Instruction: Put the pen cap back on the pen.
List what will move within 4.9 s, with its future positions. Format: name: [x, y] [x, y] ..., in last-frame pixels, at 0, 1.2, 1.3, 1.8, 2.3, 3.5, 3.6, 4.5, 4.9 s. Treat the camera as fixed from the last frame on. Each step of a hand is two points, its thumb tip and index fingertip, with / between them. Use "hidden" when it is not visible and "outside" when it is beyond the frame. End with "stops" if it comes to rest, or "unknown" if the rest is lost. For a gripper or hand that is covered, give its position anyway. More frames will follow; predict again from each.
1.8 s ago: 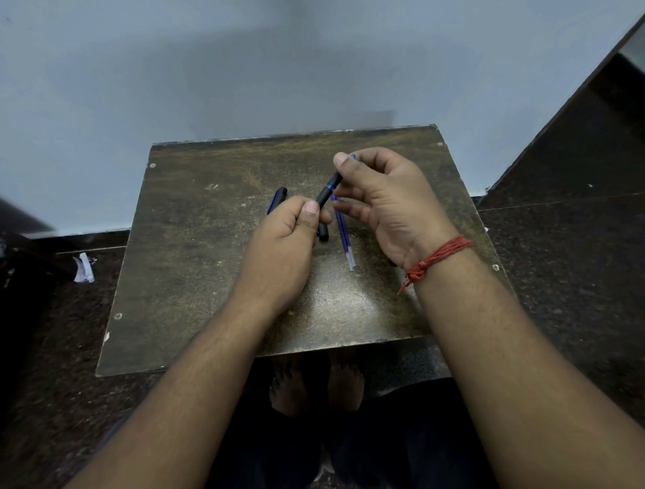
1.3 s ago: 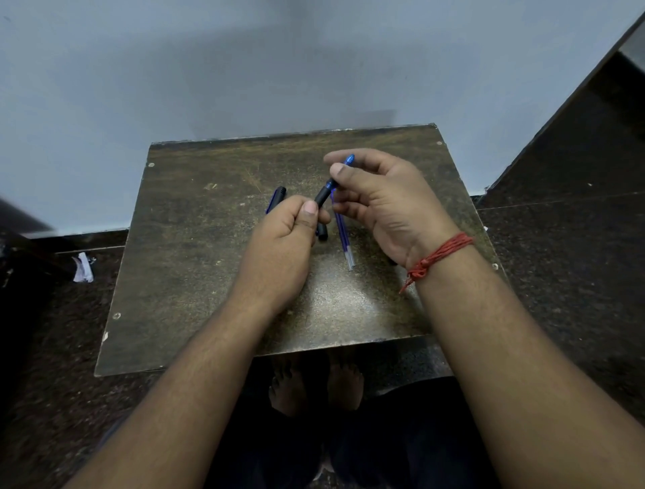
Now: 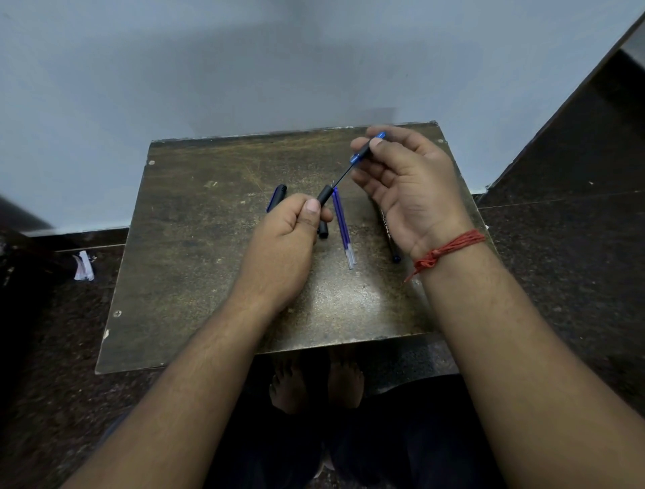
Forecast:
black pen barrel: [324, 196] [306, 181] [306, 181] [306, 183] [319, 190] [319, 193] [319, 193] [310, 188] [310, 186]
black pen grip with blue tip: [367, 149] [358, 198] [356, 199] [357, 219] stops
black ink cartridge: [343, 175] [325, 146] [325, 145] [325, 147] [343, 157] [414, 210] stops
blue ink cartridge: [341, 228] [341, 228] [341, 228] [341, 228] [341, 228] [341, 228] [341, 228] [341, 228] [323, 214]
left hand: [312, 198]/[330, 218] [294, 186]/[317, 204] [294, 186]/[317, 204] [294, 187]/[317, 205] [308, 196]/[329, 214] [307, 198]/[329, 215] [306, 197]/[327, 216] [298, 192]/[320, 208] [298, 191]/[320, 208]
right hand: [371, 148]/[368, 135] [356, 190]/[365, 186] [354, 190]/[364, 184] [389, 149]/[380, 151] [335, 160]/[337, 171] [413, 194]/[418, 195] [413, 194]/[418, 196] [347, 198]/[347, 199] [337, 202]/[347, 197]

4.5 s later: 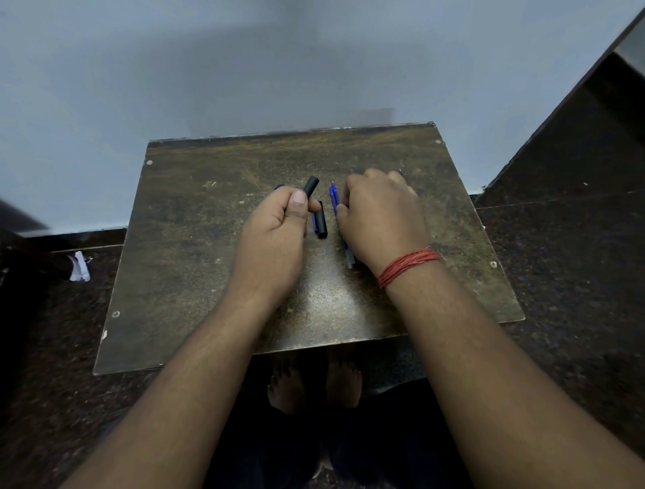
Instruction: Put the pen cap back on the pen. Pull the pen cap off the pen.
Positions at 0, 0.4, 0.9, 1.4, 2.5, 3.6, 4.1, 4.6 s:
black pen barrel: [309, 188] [309, 186] [309, 186] [310, 187] [315, 191] [299, 179] [301, 185] [316, 200]
black pen grip with blue tip: [357, 218] [357, 218] [357, 218] [357, 218] [357, 218] [357, 218] [342, 204] [379, 125]
blue ink cartridge: [336, 199] [336, 199] [336, 199] [328, 194] [368, 156] [310, 151] [314, 152] [337, 172]
blue ink cartridge: [334, 204] [324, 214] [323, 209] [330, 231] stops
left hand: [297, 191]/[320, 208] [297, 190]/[320, 207] [297, 190]/[318, 207] [298, 192]/[319, 210] [305, 196]/[329, 202] [293, 187]/[313, 189] [299, 195]/[311, 197] [314, 208]/[325, 209]
right hand: [346, 198]/[346, 198] [336, 201]/[346, 197] [335, 203]/[346, 202] [326, 198]/[342, 203] [366, 155]/[372, 147] [361, 154]/[360, 164] [349, 200]/[344, 193] [392, 118]/[391, 111]

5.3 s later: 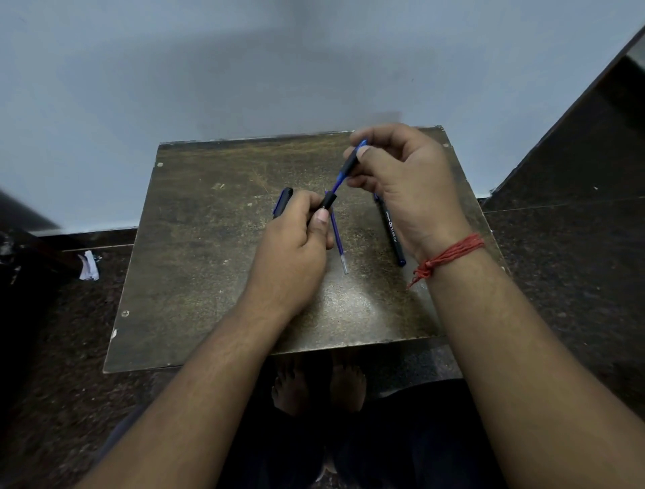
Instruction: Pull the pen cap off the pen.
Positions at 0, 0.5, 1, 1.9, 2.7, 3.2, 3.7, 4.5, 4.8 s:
black pen barrel: [326, 203] [318, 203] [324, 205] [322, 204] [322, 202] [320, 200] [315, 205] [278, 191] [280, 190]
black pen grip with blue tip: [353, 159] [336, 176] [343, 176] [339, 176] [337, 175] [333, 175] [334, 179] [287, 156] [290, 157]
black pen cap with blue clip: hidden hidden hidden hidden hidden hidden hidden [308, 215] [314, 186]
left hand: [321, 209]/[334, 212] [317, 208]/[330, 213] [324, 210]/[334, 213] [321, 208]/[332, 210] [321, 209]/[332, 211] [318, 206]/[330, 209] [316, 212]/[325, 212] [280, 191]/[286, 195] [283, 192]/[289, 195]
right hand: [361, 156]/[353, 145] [337, 167]/[339, 166] [335, 171]/[342, 173] [326, 166]/[340, 176] [328, 169]/[334, 174] [332, 167]/[334, 167] [330, 169]/[330, 176] [311, 216]/[316, 208] [314, 195]/[313, 185]

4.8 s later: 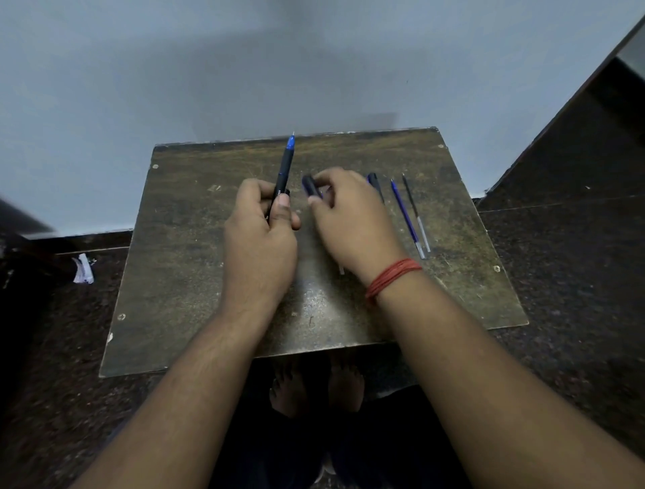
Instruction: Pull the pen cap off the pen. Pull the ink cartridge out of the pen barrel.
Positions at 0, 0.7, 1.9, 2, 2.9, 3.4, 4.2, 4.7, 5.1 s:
black pen barrel: [277, 192] [322, 209] [316, 207] [339, 200] [378, 264] hidden hidden hidden [377, 249]
black pen grip with blue tip: [287, 158] [339, 182] hidden hidden hidden hidden hidden hidden hidden
black pen cap with blue clip: [311, 188] [368, 147] [322, 155] [349, 137] [354, 188] stops
black pen barrel: hidden hidden hidden hidden hidden [275, 227] [288, 208] [294, 217] [289, 214]
black pen cap with blue clip: [281, 199] [281, 199] [281, 199] [281, 199] [281, 199] [286, 206] [316, 174] [329, 174] [368, 141]
left hand: [280, 193]/[286, 196] [321, 214]/[328, 219] [314, 205]/[316, 205] [317, 201]/[317, 202] [271, 199]/[265, 195] [277, 225]/[271, 218] [301, 197]/[308, 207] [314, 194]/[318, 199] [309, 193]/[321, 195]
right hand: [311, 196]/[311, 187] [361, 152]/[368, 136] [310, 175]/[311, 180] [340, 157]/[336, 164] [352, 185]/[363, 181] [339, 175]/[347, 168] [304, 181]/[302, 187] [318, 183]/[312, 186] [363, 145]/[357, 143]

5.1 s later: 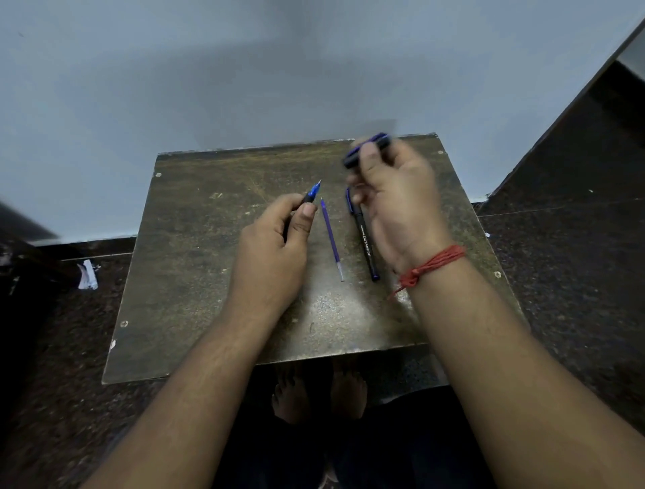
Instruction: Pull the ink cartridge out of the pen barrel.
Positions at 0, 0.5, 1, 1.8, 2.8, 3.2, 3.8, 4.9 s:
black pen barrel: [289, 222] [263, 211] [280, 214] [313, 203] [315, 202] stops
black pen cap with blue clip: [366, 150] [309, 221] [311, 240] stops
black pen grip with blue tip: [309, 196] [267, 180] [291, 185] [332, 176] [334, 176] [335, 176] [334, 180] [361, 157]
left hand: [309, 201]/[321, 202] [268, 199]/[282, 187] [289, 204]/[295, 203] [300, 199]/[323, 227] [299, 203]/[315, 230] [299, 203]/[317, 229] stops
right hand: [361, 153]/[355, 151] [298, 223]/[314, 201] [319, 174]/[324, 187] [332, 174]/[322, 170] [340, 181]/[334, 157] [347, 183]/[339, 163] [335, 170]/[336, 168] [361, 164]/[354, 144]

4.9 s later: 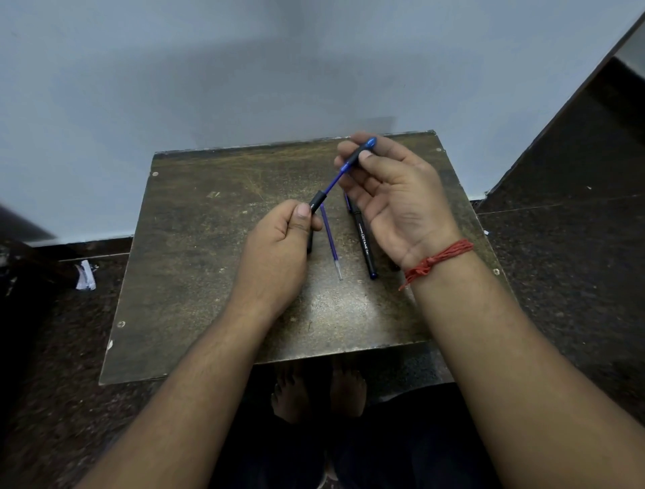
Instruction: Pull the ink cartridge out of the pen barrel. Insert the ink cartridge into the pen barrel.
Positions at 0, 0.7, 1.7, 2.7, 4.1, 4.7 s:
blue ink cartridge: [331, 238] [331, 238] [331, 238] [331, 238] [322, 204] [378, 159]
black pen barrel: [315, 203] [283, 187] [311, 201] [311, 199] [293, 189] [303, 195]
black pen grip with blue tip: [358, 154] [342, 206] [339, 230] stops
blue ink cartridge: [334, 181] [295, 160] [330, 170] [393, 216] hidden hidden
left hand: [301, 202]/[318, 228] [268, 189]/[293, 212] [297, 203]/[312, 225] [296, 201]/[313, 225] [276, 192]/[298, 216] [289, 198]/[308, 222]
right hand: [359, 161]/[351, 141] [333, 201]/[346, 191] [318, 170]/[318, 195] [380, 184]/[392, 191] [320, 218]/[340, 230] [360, 165]/[366, 163]

